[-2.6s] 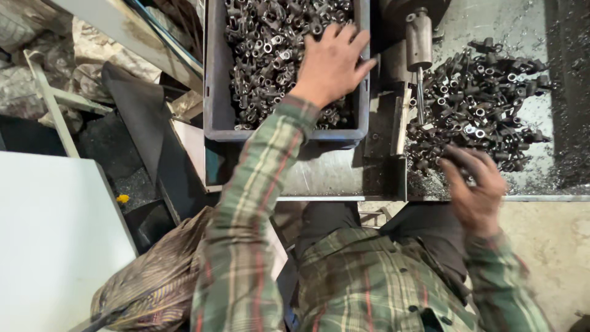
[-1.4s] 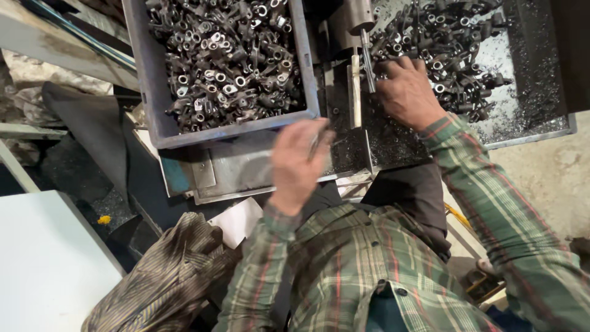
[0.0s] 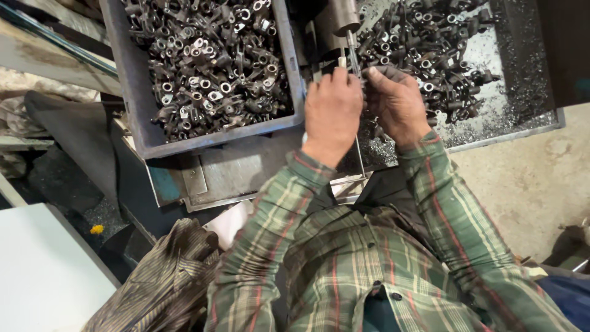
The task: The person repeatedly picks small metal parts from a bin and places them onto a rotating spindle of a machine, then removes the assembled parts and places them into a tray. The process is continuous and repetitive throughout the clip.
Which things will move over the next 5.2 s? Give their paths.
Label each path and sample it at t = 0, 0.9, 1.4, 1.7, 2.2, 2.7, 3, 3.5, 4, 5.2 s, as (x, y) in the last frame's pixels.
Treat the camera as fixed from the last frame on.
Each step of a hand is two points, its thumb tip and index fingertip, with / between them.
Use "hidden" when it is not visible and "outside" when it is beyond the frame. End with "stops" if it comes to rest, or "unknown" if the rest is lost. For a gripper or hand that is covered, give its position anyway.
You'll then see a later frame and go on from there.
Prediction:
small dark metal rocker arm: hidden (428, 85) (359, 105) (358, 100) (356, 83) (356, 98) (283, 44) hidden hidden hidden
small dark metal rocker arm: hidden hidden hidden hidden hidden hidden hidden (376, 100) (359, 94) (356, 76)
left hand: (351, 92)/(350, 85) (249, 51)/(263, 37) (359, 119)/(345, 92) (351, 111)/(346, 98) (339, 96)/(341, 87) (347, 103)/(341, 96) (299, 66)/(301, 56) (360, 105)/(352, 86) (352, 104)/(344, 99) (341, 87)/(342, 85)
right hand: (374, 70)/(366, 72) (423, 92)/(430, 80) (380, 107)/(374, 95) (372, 97)/(374, 90) (369, 78)/(372, 74) (370, 93)/(372, 82) (392, 102)/(396, 87) (391, 96)/(395, 94) (375, 89)/(369, 78) (371, 74)/(368, 63)

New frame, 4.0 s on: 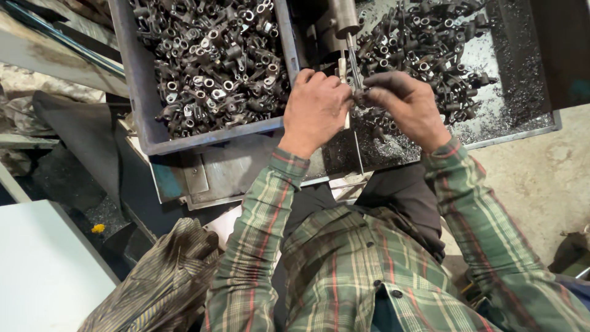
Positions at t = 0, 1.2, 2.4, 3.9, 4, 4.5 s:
small dark metal rocker arm: (359, 96) (356, 78) hidden hidden hidden hidden
small dark metal rocker arm: hidden hidden (404, 93) (354, 75) (354, 75) (266, 39)
left hand: (352, 105)/(344, 100) (341, 89)/(342, 87) (301, 71)/(299, 57) (341, 86)/(340, 86) (343, 84)/(340, 86) (283, 60)/(288, 50)
right hand: (374, 91)/(369, 80) (371, 76)/(367, 65) (404, 100)/(401, 88) (371, 76)/(367, 67) (371, 77)/(368, 68) (387, 142)/(399, 137)

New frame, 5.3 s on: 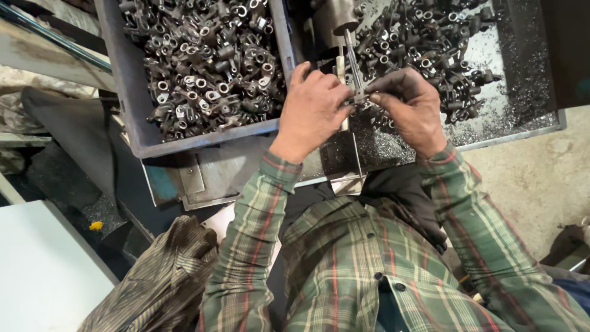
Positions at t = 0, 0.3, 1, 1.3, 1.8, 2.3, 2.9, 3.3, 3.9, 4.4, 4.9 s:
small dark metal rocker arm: (360, 97) (357, 88) (354, 80) (357, 88) hidden hidden hidden hidden hidden hidden hidden
small dark metal rocker arm: hidden hidden hidden hidden (384, 106) (364, 104) (362, 100) (364, 101) (366, 100) (364, 82) (358, 78)
left hand: (352, 110)/(348, 94) (345, 101)/(344, 91) (341, 90)/(337, 85) (345, 98)/(341, 94) (314, 67)/(312, 55) (359, 120)/(349, 100) (351, 108)/(346, 102) (358, 106)/(357, 92) (347, 101)/(347, 99) (346, 92)/(349, 81) (349, 90)/(344, 84)
right hand: (377, 96)/(380, 86) (372, 87)/(376, 76) (370, 77)/(374, 67) (372, 87)/(377, 77) (393, 107)/(388, 102) (382, 102)/(384, 99) (375, 99)/(374, 87) (377, 108)/(378, 86) (384, 100)/(381, 87) (377, 83)/(376, 73) (371, 80)/(374, 67)

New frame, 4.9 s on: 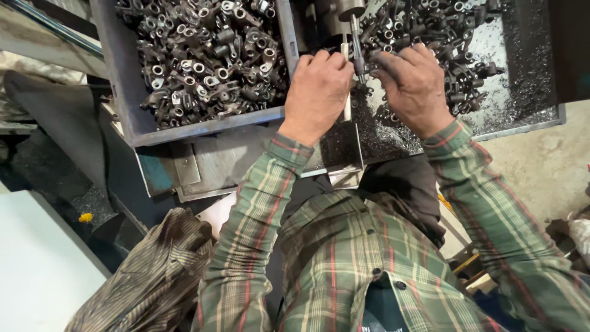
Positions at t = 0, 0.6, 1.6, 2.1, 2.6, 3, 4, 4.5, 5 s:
small dark metal rocker arm: (360, 68) (328, 34) hidden hidden hidden hidden hidden hidden hidden
small dark metal rocker arm: hidden hidden (362, 90) (361, 77) (361, 70) (360, 67) hidden hidden hidden
small dark metal rocker arm: hidden hidden hidden hidden hidden hidden (367, 95) (362, 78) (362, 68)
left hand: (351, 80)/(346, 74) (326, 64)/(327, 58) (354, 99)/(348, 91) (344, 79)/(343, 76) (343, 80)/(343, 72) (352, 84)/(344, 75) (363, 100)/(354, 82) (351, 89)/(344, 87) (348, 80)/(346, 76)
right hand: (374, 70)/(377, 56) (370, 103)/(377, 84) (380, 93)/(378, 79) (374, 79)/(374, 67) (374, 73)/(375, 60) (377, 69)/(376, 59) (384, 99)/(382, 86) (376, 81)/(377, 70) (376, 67)/(376, 58)

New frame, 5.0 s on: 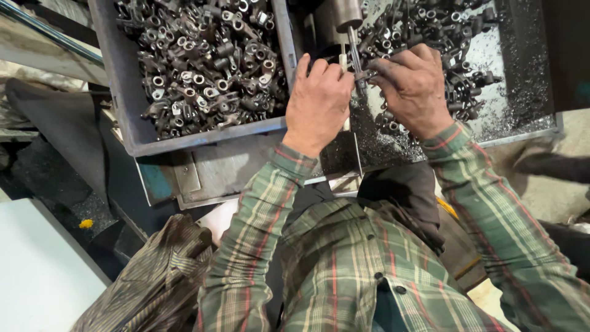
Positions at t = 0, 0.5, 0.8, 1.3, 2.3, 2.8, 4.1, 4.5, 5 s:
small dark metal rocker arm: (360, 77) (356, 70) (366, 107) hidden hidden hidden hidden hidden hidden
small dark metal rocker arm: hidden hidden hidden (383, 106) (360, 74) (356, 69) hidden hidden hidden
small dark metal rocker arm: hidden hidden hidden hidden hidden hidden (360, 98) (360, 90) (357, 77)
left hand: (346, 89)/(345, 85) (343, 79)/(340, 79) (351, 105)/(346, 99) (341, 74)/(336, 59) (344, 89)/(344, 84) (344, 78)/(340, 80) (356, 109)/(345, 98) (351, 101)/(344, 96) (344, 87)/(343, 85)
right hand: (375, 76)/(375, 67) (375, 74)/(374, 64) (379, 114)/(382, 95) (388, 110)/(382, 100) (371, 72)/(369, 62) (368, 69)/(370, 59) (375, 99)/(371, 87) (371, 90)/(374, 79) (370, 78)/(373, 69)

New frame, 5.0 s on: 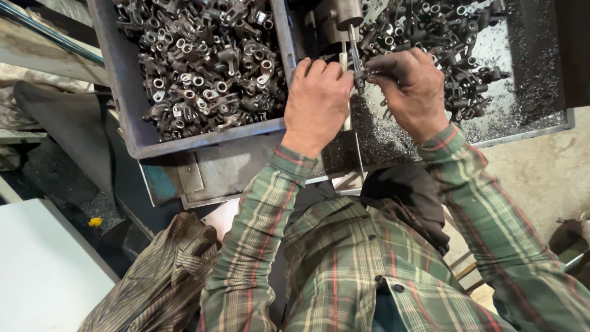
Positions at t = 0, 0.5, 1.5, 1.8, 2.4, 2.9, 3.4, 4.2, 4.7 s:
small dark metal rocker arm: hidden hidden hidden (402, 87) (369, 102) (363, 87) (361, 78) (372, 94) hidden
heap of small dark metal parts: (433, 50) (433, 50) (423, 52) (419, 44) stops
left hand: (345, 85)/(345, 83) (349, 91)/(342, 89) (326, 56)/(315, 40) (341, 67)/(332, 49) (360, 111)/(349, 81) (350, 94)/(345, 88) (344, 90)/(343, 84) (354, 107)/(350, 95) (354, 82)/(344, 66)
right hand: (373, 75)/(375, 66) (368, 87)/(374, 75) (378, 101)/(412, 48) (397, 97)/(400, 83) (385, 102)/(387, 95) (376, 84)/(376, 77) (377, 73)/(373, 68) (389, 115)/(391, 98) (399, 105)/(404, 109)

